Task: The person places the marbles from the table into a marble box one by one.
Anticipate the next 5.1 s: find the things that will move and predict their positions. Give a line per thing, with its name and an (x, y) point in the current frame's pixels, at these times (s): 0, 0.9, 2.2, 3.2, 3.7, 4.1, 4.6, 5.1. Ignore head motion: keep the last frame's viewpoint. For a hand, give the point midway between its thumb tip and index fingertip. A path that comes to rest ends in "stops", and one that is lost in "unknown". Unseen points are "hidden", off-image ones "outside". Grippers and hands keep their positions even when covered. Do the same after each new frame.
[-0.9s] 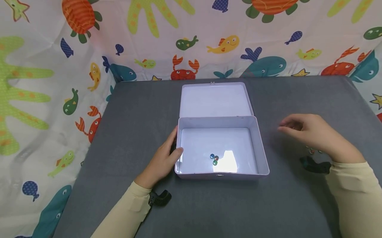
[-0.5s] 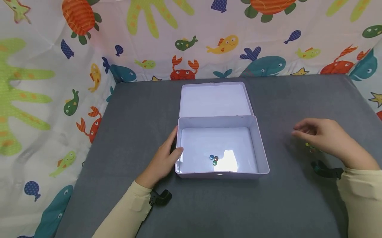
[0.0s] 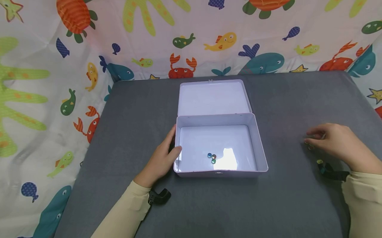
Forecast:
yellow-green glass marble: (307, 141) (303, 141) hidden hidden hidden hidden (233, 134) (233, 133)
right hand: (307, 139) (303, 142) (280, 126) (254, 117) (243, 120) (239, 124) (239, 136) (239, 136)

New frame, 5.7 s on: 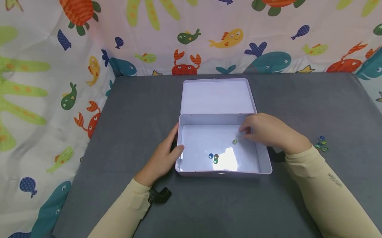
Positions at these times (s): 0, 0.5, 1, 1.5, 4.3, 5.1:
right hand: (243, 134) (244, 128) (259, 121) (272, 120) (319, 131) (303, 118)

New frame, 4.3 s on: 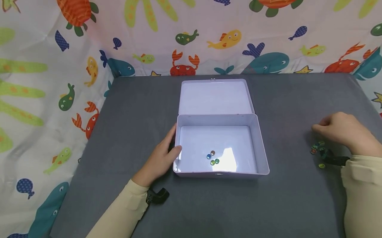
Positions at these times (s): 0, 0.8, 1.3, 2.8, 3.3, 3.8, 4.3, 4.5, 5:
blue glass marble: hidden hidden hidden (233, 108) (220, 115) hidden hidden hidden (222, 130)
right hand: (317, 131) (301, 118) (287, 110) (240, 112) (228, 118) (223, 127) (226, 132) (229, 133) (229, 134)

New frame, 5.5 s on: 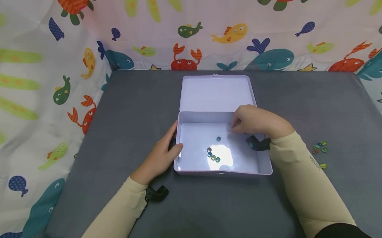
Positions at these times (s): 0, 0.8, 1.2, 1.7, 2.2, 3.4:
right hand: (233, 132) (232, 131) (232, 131) (238, 129) (251, 126) (279, 121)

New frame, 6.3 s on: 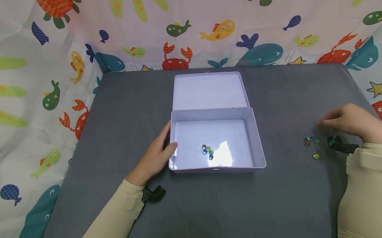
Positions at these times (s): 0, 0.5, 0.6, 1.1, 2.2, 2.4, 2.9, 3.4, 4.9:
green glass marble: (320, 125) hidden hidden hidden (268, 100) (260, 99) (238, 104) (218, 108) hidden
right hand: (323, 124) (318, 118) (316, 116) (302, 108) (269, 102) (262, 101) (242, 103) (222, 108) (220, 127)

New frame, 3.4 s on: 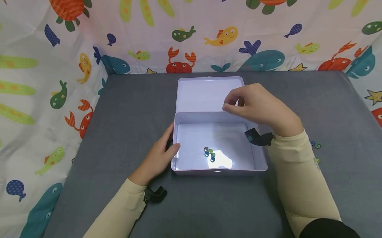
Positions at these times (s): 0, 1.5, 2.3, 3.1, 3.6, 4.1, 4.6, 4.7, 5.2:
green glass marble: (224, 106) hidden (228, 156) stops
right hand: (225, 110) (223, 129) (222, 128) (222, 128) (224, 128) (229, 126) (233, 125) (234, 125) (243, 122)

